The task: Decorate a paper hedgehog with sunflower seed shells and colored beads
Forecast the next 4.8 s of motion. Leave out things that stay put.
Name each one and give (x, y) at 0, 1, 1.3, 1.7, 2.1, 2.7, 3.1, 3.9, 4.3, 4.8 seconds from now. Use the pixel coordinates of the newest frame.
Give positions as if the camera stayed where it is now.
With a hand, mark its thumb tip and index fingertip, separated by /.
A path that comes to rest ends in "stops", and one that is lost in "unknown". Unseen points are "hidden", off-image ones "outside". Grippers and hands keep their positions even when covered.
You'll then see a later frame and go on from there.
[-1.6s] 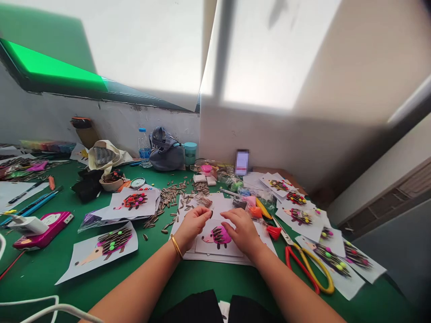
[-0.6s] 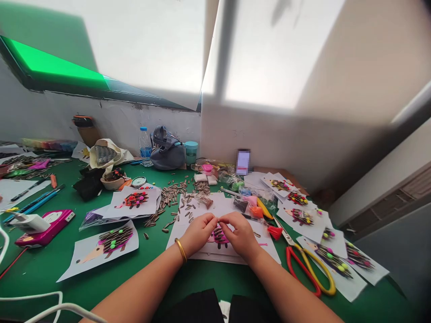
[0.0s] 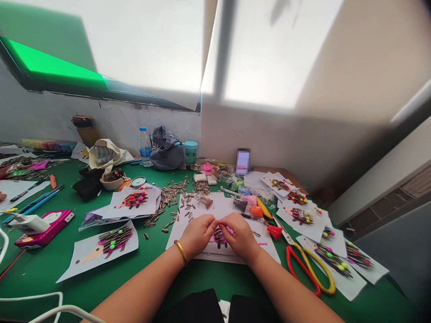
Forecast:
sunflower seed shell: (218, 222) (217, 215) (217, 207) (218, 204) (220, 205) (220, 212) (221, 217) (220, 217) (219, 220) (221, 225)
left hand: (218, 221)/(214, 231) (216, 217)/(214, 222) (215, 206)/(214, 213) (216, 206)/(217, 209) (208, 211)/(208, 213) (219, 212)/(218, 217) (219, 218)/(219, 222) (217, 217)/(217, 222) (216, 219)/(216, 225) (208, 224)/(214, 224)
right hand: (221, 225)/(216, 225) (221, 220)/(218, 223) (220, 209)/(218, 214) (221, 207)/(220, 210) (224, 207)/(222, 209) (223, 214)/(221, 215) (226, 217)/(224, 218) (222, 217)/(221, 217) (222, 219)/(220, 219) (223, 223)/(221, 224)

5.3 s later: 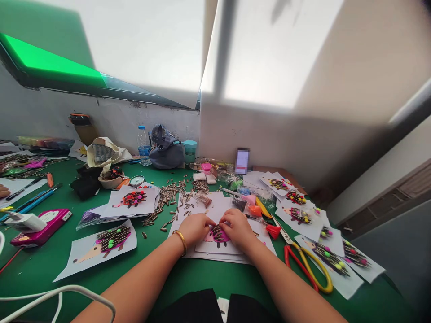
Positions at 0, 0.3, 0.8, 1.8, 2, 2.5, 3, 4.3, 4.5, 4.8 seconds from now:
sunflower seed shell: hidden hidden hidden hidden hidden (206, 211) (220, 212) (221, 216) (221, 216) (225, 217)
left hand: (208, 226)/(216, 226) (208, 227)/(216, 226) (206, 217)/(210, 214) (206, 210)/(205, 212) (204, 209)/(204, 211) (206, 212)/(205, 216) (219, 215)/(221, 216) (221, 216)/(219, 219) (221, 215)/(219, 219) (214, 217)/(218, 218)
right hand: (222, 224)/(219, 225) (222, 224)/(219, 225) (233, 211)/(229, 212) (231, 213)/(228, 214) (231, 214)/(227, 215) (231, 214)/(227, 214) (220, 221)/(217, 211) (223, 217)/(221, 216) (222, 218)/(221, 216) (229, 216)/(227, 216)

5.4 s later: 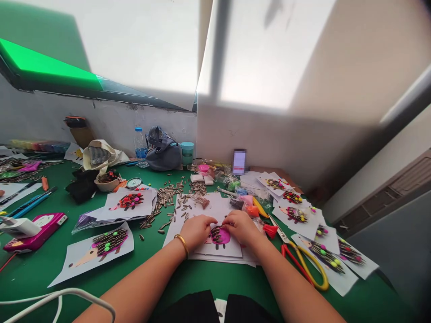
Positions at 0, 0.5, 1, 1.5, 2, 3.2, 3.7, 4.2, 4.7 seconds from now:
sunflower seed shell: hidden hidden (227, 217) (226, 217) (216, 214) (213, 211) (213, 211) (217, 210) (213, 210)
left hand: (209, 225)/(217, 223) (209, 227)/(217, 226) (208, 226)/(216, 225) (208, 223)/(214, 221) (215, 216)/(213, 217) (211, 213)/(211, 217) (210, 213)/(210, 216) (207, 214)/(206, 217) (212, 209)/(211, 216)
right hand: (225, 224)/(221, 225) (224, 226)/(221, 228) (232, 216)/(227, 214) (228, 215)/(227, 217) (219, 215)/(215, 216) (215, 213)/(215, 217) (217, 212)/(215, 214) (220, 212)/(218, 212) (218, 212)/(214, 213)

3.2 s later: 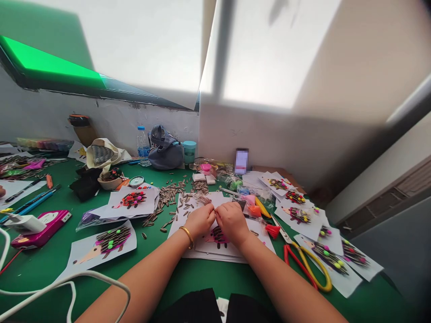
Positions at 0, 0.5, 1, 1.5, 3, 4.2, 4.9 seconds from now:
sunflower seed shell: (215, 210) (215, 210) (219, 209) (216, 209) (223, 230) (223, 230) hidden
left hand: (214, 212)/(213, 216) (212, 211)/(212, 215) (209, 213)/(208, 216) (214, 208)/(213, 215) (211, 222)/(214, 222) (202, 211)/(205, 208) (202, 212)/(203, 211)
right hand: (217, 212)/(218, 216) (219, 211)/(217, 213) (222, 211)/(220, 211) (220, 211)/(216, 212) (228, 229)/(226, 230) (234, 218)/(231, 220) (234, 220)/(230, 221)

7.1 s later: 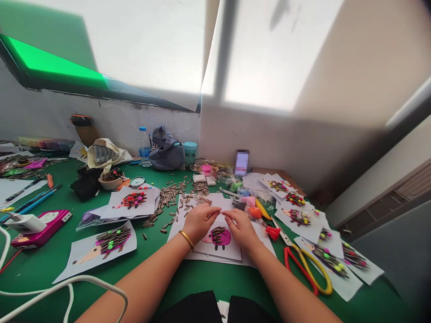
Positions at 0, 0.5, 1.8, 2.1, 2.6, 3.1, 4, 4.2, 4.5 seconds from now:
sunflower seed shell: (221, 211) (227, 219) (224, 234) (224, 235) (222, 235) (223, 235) hidden hidden hidden
left hand: (218, 212)/(221, 210) (224, 221)/(231, 217) (209, 225)/(212, 222) (209, 225)/(212, 222) (209, 225)/(212, 222) (202, 213)/(204, 213) (192, 208)/(190, 210) (191, 202)/(190, 208) (197, 200)/(196, 207)
right hand: (226, 218)/(221, 214) (229, 221)/(227, 220) (227, 235)/(227, 237) (226, 235)/(226, 236) (225, 236)/(225, 236) (235, 225)/(231, 223) (233, 220)/(229, 221) (233, 221)/(228, 222) (233, 220)/(227, 218)

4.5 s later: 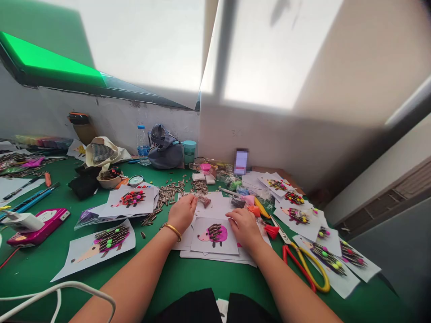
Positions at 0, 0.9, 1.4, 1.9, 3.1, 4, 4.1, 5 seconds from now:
sunflower seed shell: (195, 196) (220, 219) (219, 221) (219, 215) (218, 210) (221, 235) stops
left hand: (196, 198)/(194, 205) (223, 219)/(216, 227) (216, 223)/(216, 227) (217, 218)/(216, 223) (217, 212)/(214, 214) (207, 221)/(209, 220) stops
right hand: (232, 218)/(226, 217) (224, 222)/(221, 221) (223, 224)/(220, 223) (221, 217)/(216, 218) (220, 211)/(218, 212) (225, 235)/(222, 237) stops

